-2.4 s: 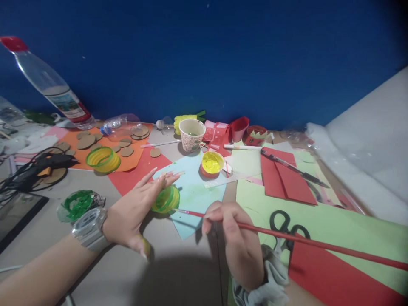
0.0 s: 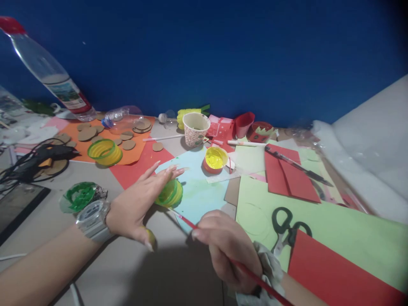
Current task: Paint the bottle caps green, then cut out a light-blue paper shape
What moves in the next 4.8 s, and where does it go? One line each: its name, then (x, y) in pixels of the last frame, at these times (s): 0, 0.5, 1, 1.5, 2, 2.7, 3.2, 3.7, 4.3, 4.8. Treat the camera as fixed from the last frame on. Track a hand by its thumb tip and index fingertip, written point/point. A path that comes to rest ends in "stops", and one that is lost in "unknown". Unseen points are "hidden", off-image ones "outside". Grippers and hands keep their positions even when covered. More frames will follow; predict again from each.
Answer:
long red paintbrush: (245, 270) (272, 254) (281, 239) (299, 256) (307, 257) (302, 249) (290, 249) (278, 261) (281, 256) (298, 236)
green and yellow striped plastic bottle piece: (170, 193) (169, 194) (173, 195) (179, 202) (180, 201) (170, 198) (169, 196) (168, 196) (168, 196) (166, 199)
right hand: (215, 248)/(198, 239) (227, 224)/(212, 224) (255, 205)/(234, 200) (253, 200)/(234, 196) (254, 198)/(237, 194) (221, 217)/(208, 222) (224, 216)/(210, 220) (212, 229)/(200, 229) (218, 223)/(204, 225) (229, 206)/(215, 213)

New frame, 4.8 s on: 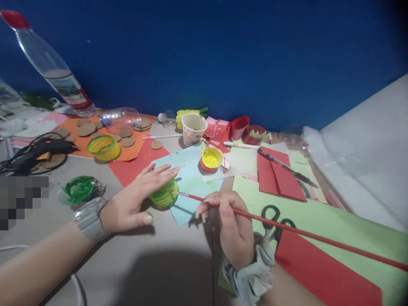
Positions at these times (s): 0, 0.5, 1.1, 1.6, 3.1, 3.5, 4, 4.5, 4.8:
long red paintbrush: (280, 226) (282, 222) (277, 217) (281, 215) (280, 208) (282, 215) (279, 212) stops
left hand: (155, 226)/(179, 172) (157, 221)/(178, 173) (156, 221)/(179, 174) (153, 230)/(169, 163) (145, 201)/(172, 168) (148, 203)/(174, 169) (149, 207)/(174, 170) unknown
right hand: (222, 201)/(209, 206) (225, 196)/(211, 203) (225, 190)/(212, 196) (232, 190)/(217, 197) (229, 189)/(214, 198) (226, 193)/(211, 201) (226, 194)/(211, 204) (229, 190)/(214, 200) (228, 192)/(214, 201)

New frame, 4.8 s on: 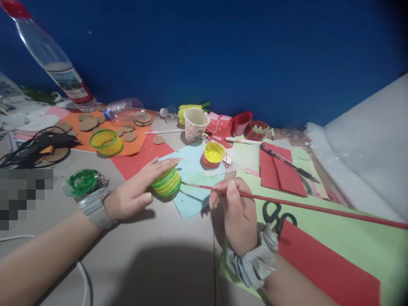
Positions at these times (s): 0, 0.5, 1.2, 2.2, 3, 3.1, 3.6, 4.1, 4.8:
long red paintbrush: (284, 202) (284, 202) (284, 199) (271, 240) (256, 252) (254, 254) (228, 270) (228, 268) (236, 262)
right hand: (230, 185)/(216, 194) (229, 184)/(215, 194) (230, 183)/(216, 192) (215, 205)/(204, 214) unknown

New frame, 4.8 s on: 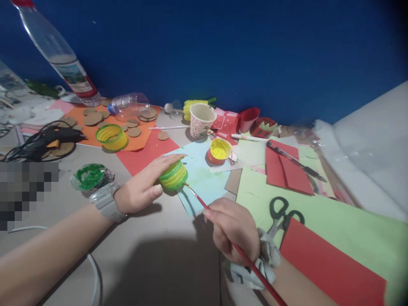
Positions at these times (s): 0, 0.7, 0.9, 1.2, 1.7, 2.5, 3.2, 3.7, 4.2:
long red paintbrush: (245, 257) (230, 263) (238, 261) (232, 261) (232, 260) (279, 226) (318, 209) (308, 226) (291, 253)
green and yellow striped plastic bottle piece: (173, 176) (173, 177) (173, 177) (173, 176) (173, 176) (174, 175) (177, 190) (183, 189) (168, 181)
left hand: (163, 192)/(186, 156) (165, 192)/(186, 157) (165, 192)/(186, 156) (165, 192)/(186, 156) (163, 192)/(185, 156) (163, 194)/(185, 157) (166, 242)/(195, 173) (190, 218)/(194, 166) (153, 203)/(183, 161)
right hand: (206, 227)/(202, 236) (207, 227)/(199, 233) (208, 223)/(200, 230) (209, 225)/(197, 227) (209, 224)/(198, 226) (227, 197)/(216, 203) (262, 175)/(242, 181) (265, 174)/(251, 174) (214, 211)/(210, 221)

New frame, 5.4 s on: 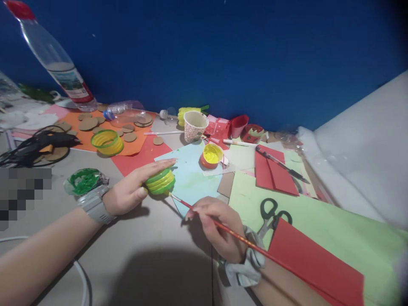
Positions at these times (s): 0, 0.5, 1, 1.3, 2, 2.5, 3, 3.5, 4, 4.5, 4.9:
long red paintbrush: (252, 245) (235, 255) (210, 261) (213, 261) (218, 259) (252, 241) (261, 233) (276, 230) (282, 220) (276, 217) (268, 221)
green and yellow striped plastic bottle piece: (160, 182) (161, 181) (160, 181) (161, 181) (160, 181) (161, 181) (161, 182) (164, 192) (159, 201) (160, 202) (166, 189)
left hand: (145, 195)/(174, 163) (146, 196)/(174, 162) (148, 193)/(175, 162) (148, 194)/(174, 162) (149, 196)/(174, 162) (149, 196)/(174, 163) (149, 195)/(174, 163) (158, 239)/(185, 183) (153, 256)/(186, 182) (160, 247)/(173, 187) unknown
right hand: (204, 210)/(199, 214) (200, 222)/(191, 219) (186, 229)/(182, 234) (188, 229)/(185, 237) (191, 232)/(193, 247) (206, 208)/(203, 213) (210, 198)/(206, 206) (231, 188)/(222, 194) (238, 180)/(226, 187) (233, 180)/(222, 185) (226, 177)/(213, 179)

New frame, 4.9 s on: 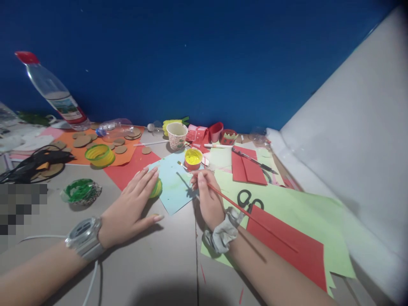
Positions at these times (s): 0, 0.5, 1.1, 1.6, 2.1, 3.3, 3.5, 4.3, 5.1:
long red paintbrush: (235, 205) (243, 207) (222, 226) (222, 222) (220, 220) (214, 225) (219, 218) (224, 210) (223, 209)
green and yellow striped plastic bottle piece: (152, 189) (156, 175) (152, 172) stops
right hand: (200, 174)/(192, 177) (198, 182)/(189, 192) (177, 200)/(171, 200) (179, 197)/(172, 197) (179, 195)/(172, 196) (178, 197)/(170, 196) (180, 195)/(172, 193) (180, 189)/(176, 189) (182, 188)/(178, 188)

